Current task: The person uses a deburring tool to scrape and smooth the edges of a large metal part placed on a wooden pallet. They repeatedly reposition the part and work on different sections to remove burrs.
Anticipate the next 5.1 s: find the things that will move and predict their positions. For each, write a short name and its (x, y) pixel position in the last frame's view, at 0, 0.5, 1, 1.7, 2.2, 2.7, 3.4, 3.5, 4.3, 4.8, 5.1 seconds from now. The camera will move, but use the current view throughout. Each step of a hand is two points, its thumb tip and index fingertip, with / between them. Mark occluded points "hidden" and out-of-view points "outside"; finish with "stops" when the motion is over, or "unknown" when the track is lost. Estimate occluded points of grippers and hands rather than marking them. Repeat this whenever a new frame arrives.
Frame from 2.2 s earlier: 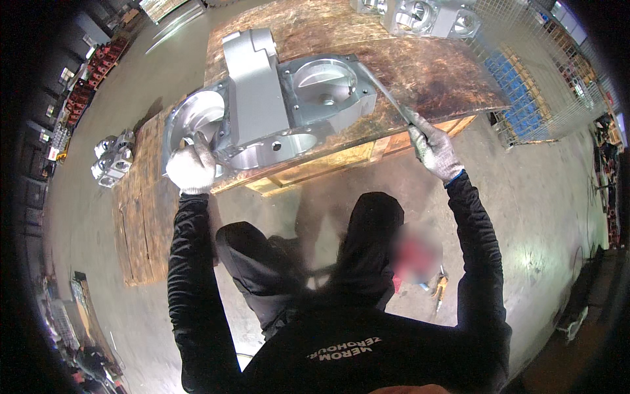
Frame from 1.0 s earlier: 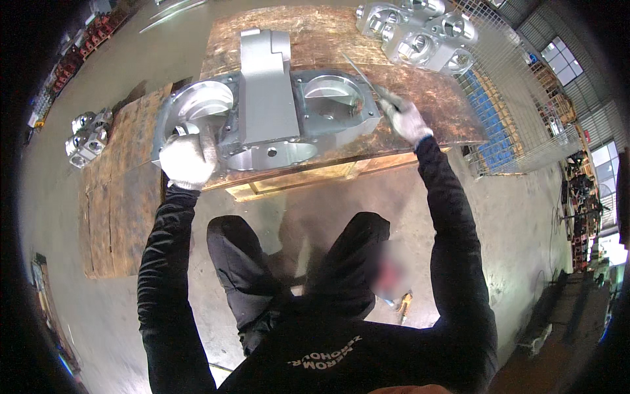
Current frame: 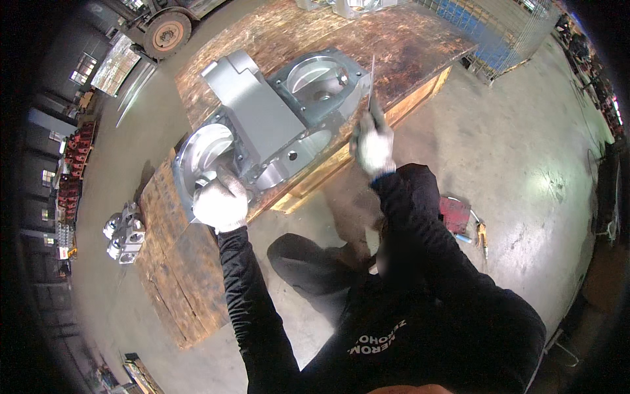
large silver machined housing: (271, 129) (268, 124) (262, 132) (258, 132) (261, 129) (260, 132) (253, 140) (252, 140) (251, 141) (250, 145) (250, 140)
metal file with green-black handle: (371, 94) (359, 55) (341, 51) (326, 52) (295, 63) (285, 82) (244, 104) (243, 104) (225, 110) (205, 129) (190, 143)
left hand: (222, 167)/(224, 185) (228, 165)/(228, 183) (227, 163)/(232, 179) (228, 161)/(233, 176) (230, 161)/(236, 179) (228, 161)/(234, 177) (234, 157)/(240, 178) (233, 158)/(240, 179) (243, 157)/(244, 172) stops
right hand: (365, 115)/(371, 101) (381, 65)/(377, 49) (352, 58)/(358, 56) (339, 60)/(348, 54) (315, 74)/(323, 69) (309, 94)/(305, 86) (268, 106)/(259, 99) (267, 106)/(259, 99) (234, 114)/(234, 104) (219, 132)/(220, 122) (211, 142)/(212, 133)

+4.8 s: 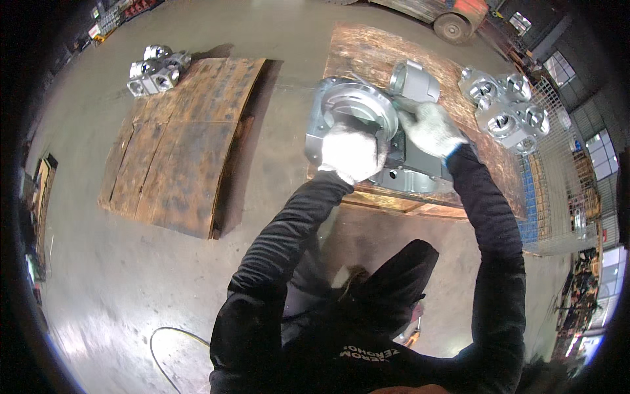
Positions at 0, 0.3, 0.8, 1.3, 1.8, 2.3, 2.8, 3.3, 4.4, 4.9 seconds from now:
large silver machined housing: (396, 140) (400, 137) (401, 138) (403, 137) (400, 139) (399, 138) (398, 139) (398, 138) (405, 144) (412, 146)
metal file with green-black handle: (384, 94) (359, 84) (380, 95) (441, 128) (389, 93) (384, 93) (340, 85) (336, 118) (322, 140) (416, 167)
left hand: (384, 138)/(366, 148) (386, 140)/(368, 146) (385, 138)/(365, 146) (380, 140)/(365, 146) (383, 139)/(365, 148) (386, 140)/(368, 147) (390, 137)/(371, 144) (386, 144)/(371, 147) (389, 170)/(385, 144) (338, 154)/(338, 124)
right hand: (396, 110)/(393, 102) (379, 106)/(377, 99) (399, 117)/(394, 104) (458, 151)/(456, 140) (415, 117)/(411, 103) (395, 113)/(392, 99) (362, 102)/(358, 89) (371, 129)/(359, 119) (339, 171)/(340, 143) (417, 203)/(428, 181)

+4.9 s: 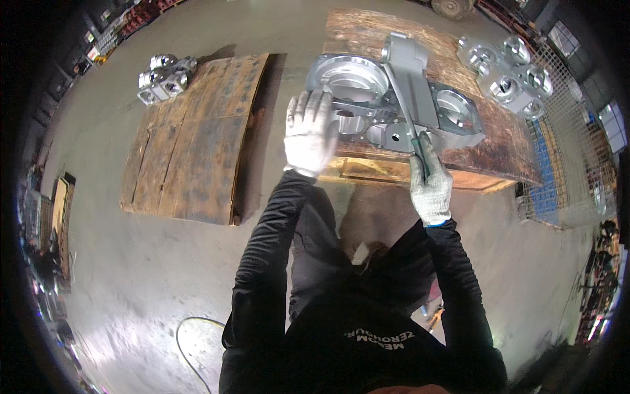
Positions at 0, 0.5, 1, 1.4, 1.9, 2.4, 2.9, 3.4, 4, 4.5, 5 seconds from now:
large silver machined housing: (402, 104) (405, 106) (402, 102) (401, 108) (402, 107) (415, 107) (409, 109) (410, 107) (413, 106) (409, 107) (406, 106)
metal file with green-black handle: (408, 123) (388, 132) (317, 101) (336, 121) (424, 144) (470, 134) (466, 144) (454, 125) (474, 175) (451, 167) (452, 161)
left hand: (335, 121)/(329, 93) (326, 115)/(288, 95) (328, 118)/(296, 102) (329, 119)/(306, 107) (318, 110)/(308, 99) (317, 89)/(286, 69) (338, 74)/(320, 84) (342, 75)/(327, 79) (354, 76)/(337, 87) (344, 77)/(330, 85) (334, 75)/(320, 83)
right hand: (415, 158)/(422, 135) (399, 170)/(401, 154) (333, 128)/(331, 110) (351, 154)/(352, 138) (423, 177)/(435, 158) (459, 151)/(462, 144) (463, 154)/(458, 145) (455, 123)/(454, 124) (461, 198)/(467, 185) (446, 190)/(442, 179) (451, 185)/(439, 177)

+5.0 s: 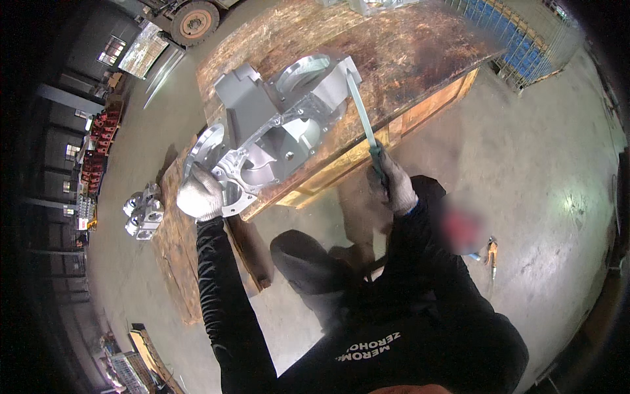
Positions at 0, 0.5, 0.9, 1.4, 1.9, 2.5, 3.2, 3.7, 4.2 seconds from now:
metal file with green-black handle: (366, 126) (388, 100) (356, 74) (328, 82) (346, 62) (354, 75) (324, 51) (237, 98) (265, 104)
left hand: (199, 166)/(202, 175) (205, 171)/(211, 184) (224, 181)/(226, 184) (226, 180)/(228, 185) (220, 185)/(222, 187) (213, 195)/(214, 194) (221, 179)/(218, 177) (236, 58)/(247, 60) (311, 83)/(307, 83)
right hand: (382, 153)/(366, 152) (390, 140)/(385, 126) (377, 80)/(389, 87) (341, 95)/(353, 86) (357, 78)/(370, 73) (389, 69)/(357, 61) (354, 76)/(350, 71) (308, 99)/(309, 84) (359, 47)/(355, 45)

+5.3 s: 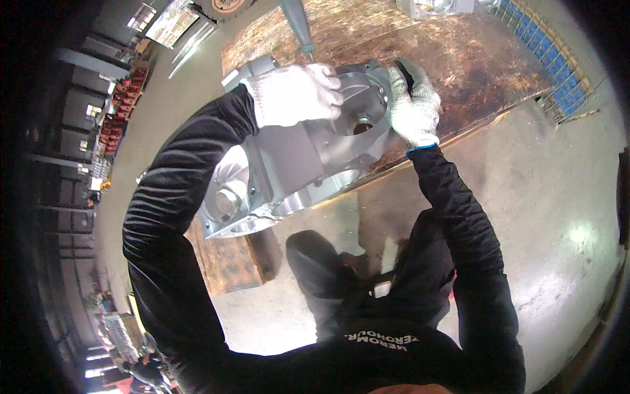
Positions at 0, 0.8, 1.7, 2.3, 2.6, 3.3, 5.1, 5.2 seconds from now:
large silver machined housing: (290, 153) (289, 153) (266, 171) (305, 136) (300, 140) (288, 149) (277, 150) (278, 149)
metal file with green-black handle: (311, 59) (326, 56) (367, 220) (348, 205) (348, 208) (344, 197) (274, 154) (278, 158)
left hand: (314, 119)/(332, 110) (324, 113)/(346, 111) (315, 221)/(322, 207) (243, 132)/(233, 118) (242, 137)/(229, 123) (232, 159)/(236, 172) (213, 149)/(209, 165) (214, 150)/(209, 164)
right hand: (392, 72)/(400, 63) (390, 69)/(400, 64) (380, 257)/(374, 239) (378, 235)/(372, 217) (376, 233)/(368, 217) (368, 227)/(356, 202) (273, 176)/(278, 168) (271, 173)/(277, 163)

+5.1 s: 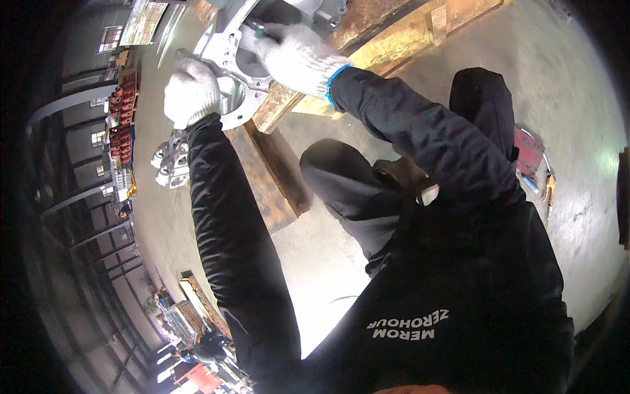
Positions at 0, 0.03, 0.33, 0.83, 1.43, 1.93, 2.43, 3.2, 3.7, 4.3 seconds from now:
large silver machined housing: (261, 34) (261, 33) (263, 33) (267, 43) (273, 54) (308, 11) (286, 10) (310, 9) (312, 20) (292, 49)
metal file with green-black handle: (251, 26) (258, 30) (265, 31) (284, 50) hidden hidden hidden (384, 3) outside (360, 15)
left hand: (185, 50)/(191, 78) (186, 49)/(191, 77) (187, 49)/(191, 81) (205, 50)/(197, 65) (196, 41)/(206, 61) (255, 5)/(256, 19) (248, 11)/(249, 22) (187, 38)/(199, 47) (189, 42)/(204, 58) (185, 44)/(200, 62)
right hand: (254, 44)/(263, 44) (252, 43)/(261, 41) (256, 50)/(266, 50) (292, 71)/(299, 57) (330, 22)/(321, 18) (383, 15)/(365, 4) (414, 11)/outside (424, 43)/(412, 7) (404, 21)/outside (383, 34)/(377, 20)

